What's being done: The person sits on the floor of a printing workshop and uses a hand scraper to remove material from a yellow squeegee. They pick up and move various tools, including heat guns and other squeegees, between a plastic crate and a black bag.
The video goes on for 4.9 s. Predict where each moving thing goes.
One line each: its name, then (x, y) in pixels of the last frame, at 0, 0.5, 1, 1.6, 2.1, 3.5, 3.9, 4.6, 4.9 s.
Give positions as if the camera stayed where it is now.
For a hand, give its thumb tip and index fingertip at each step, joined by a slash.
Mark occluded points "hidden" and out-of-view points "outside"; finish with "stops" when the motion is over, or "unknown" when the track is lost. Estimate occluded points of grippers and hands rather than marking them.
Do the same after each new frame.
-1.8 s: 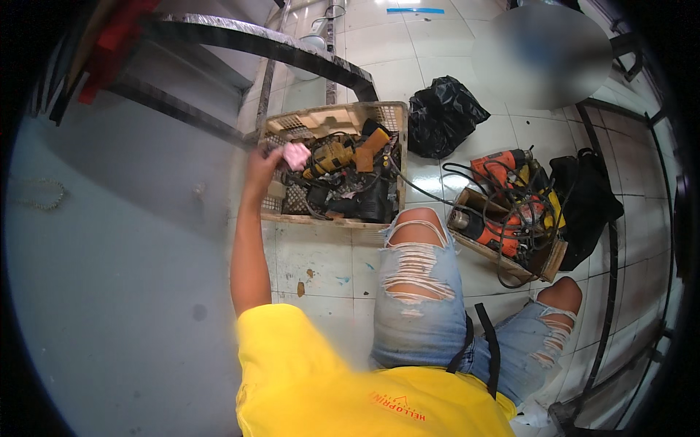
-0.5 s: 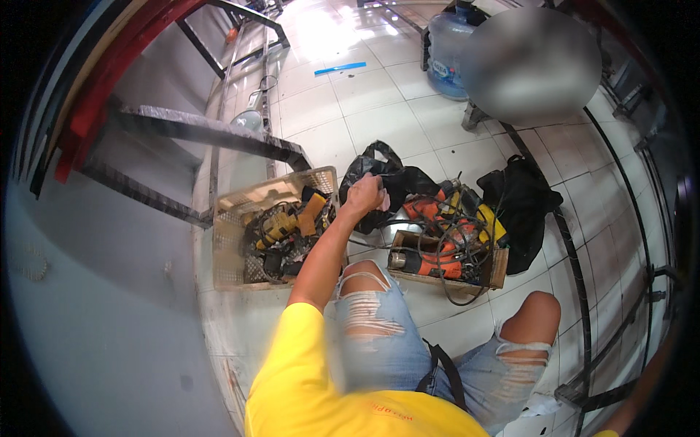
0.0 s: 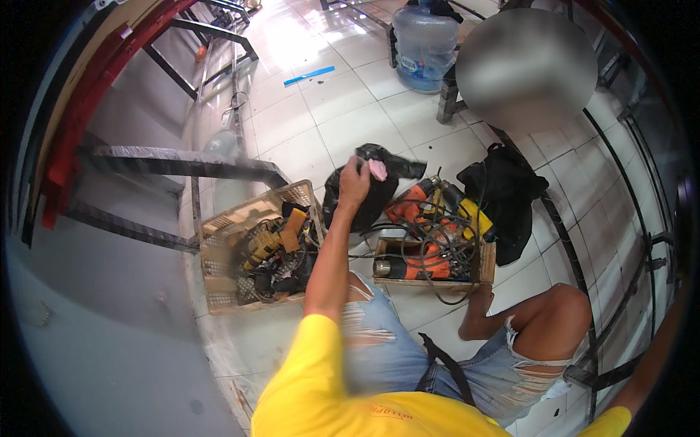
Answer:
pink cloth: (377, 169) (303, 175) (382, 156) (334, 156) (443, 183) hidden hidden hidden hidden
black plastic bag: (370, 188) (406, 191) (431, 210) (395, 194) (382, 173) (420, 177) (403, 177) (398, 184) (401, 195)
black rag with red and blue patch: hidden hidden hidden hidden hidden (243, 255) (199, 183) (434, 155) hidden
left hand: (364, 164)/(360, 165) (293, 161)/(300, 158) (349, 149)/(359, 145) (307, 163)/(312, 164) (417, 178)/(413, 167) (196, 244)/(200, 244) (120, 183)/(129, 164) (432, 186)/(432, 184) (378, 158)/(389, 155)

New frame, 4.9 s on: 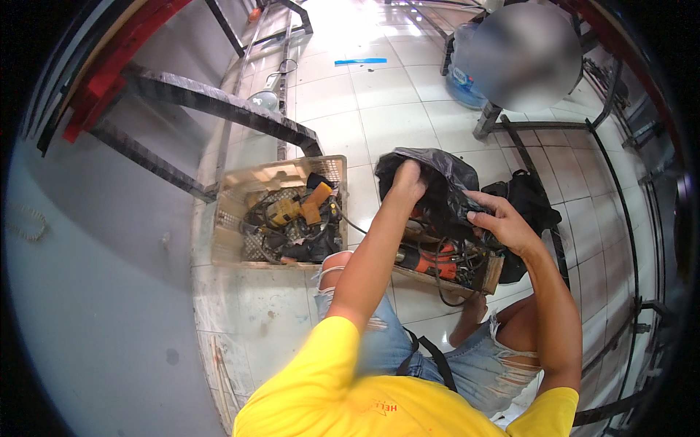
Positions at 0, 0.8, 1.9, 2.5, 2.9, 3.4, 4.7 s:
black plastic bag: (440, 191) (478, 167) (455, 206) (414, 199) (409, 204) (407, 206) (402, 211)
long yellow squeegee rubber: (318, 197) hidden (465, 174) (487, 185) (490, 195) (490, 178) (484, 200)
short yellow squeegee rubber: (311, 214) hidden (432, 196) (463, 201) (468, 208) (466, 189) (468, 188)
left hand: (423, 154)/(433, 155) (324, 169)/(322, 170) (448, 164)/(443, 167) (460, 161)/(468, 180) (463, 170)/(474, 187) (456, 149)/(455, 170) (445, 151)/(459, 178)
right hand: (468, 217)/(458, 194) (537, 164)/(532, 152) (481, 180)/(474, 177) (503, 173)/(476, 180) (501, 179)/(471, 184) (493, 183)/(492, 175) (458, 215)/(468, 183)

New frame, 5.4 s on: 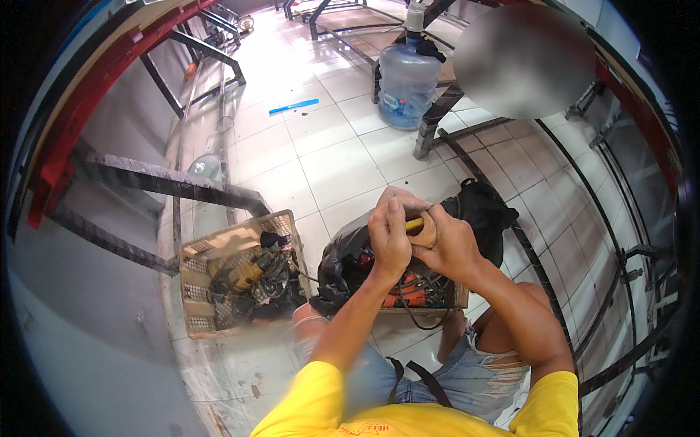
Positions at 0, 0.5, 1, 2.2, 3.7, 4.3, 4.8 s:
black plastic bag: (350, 257) (346, 260) (344, 258) (344, 260) (386, 250) (395, 254) (395, 258)
long yellow squeegee rubber: (425, 231) (418, 239) (401, 251) (410, 219) (437, 199) (440, 207) (446, 204)
short yellow squeegee rubber: (412, 224) (405, 233) (388, 232) (389, 228) (393, 194) (410, 199) (415, 199)
left hand: (390, 197)/(419, 208) (375, 199)/(402, 216) (350, 187)/(381, 205) (348, 186)/(375, 199) (380, 180)/(395, 181) (410, 189)/(405, 175) (431, 219)/(403, 170)
right hand: (410, 246)/(423, 215) (406, 254)/(413, 216) (402, 275)/(402, 211) (402, 229)/(404, 214) (437, 195)/(428, 195) (430, 207)/(427, 201) (432, 211)/(430, 199)

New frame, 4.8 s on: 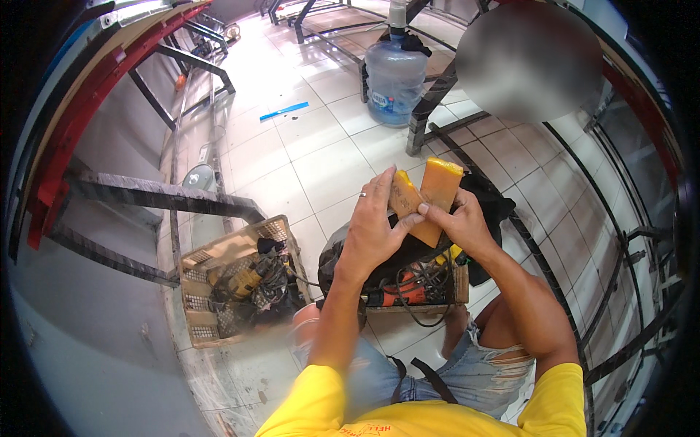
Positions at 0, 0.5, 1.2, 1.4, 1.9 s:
black plastic bag: (388, 258) (368, 248) (362, 250) (363, 250) (398, 252)
long yellow squeegee rubber: (436, 200) (443, 202) (453, 198) (454, 199) (466, 176)
short yellow squeegee rubber: (405, 197) (413, 203) (421, 211) (421, 212) (429, 172)
left hand: (422, 216)/(390, 168) (430, 216)/(404, 180) (434, 221)/(417, 192) (435, 221)/(417, 192) (405, 209)/(383, 168)
right hand: (422, 207)/(420, 195) (429, 212)/(421, 196) (436, 211)/(428, 194) (436, 210)/(428, 194) (451, 177)/(446, 167)

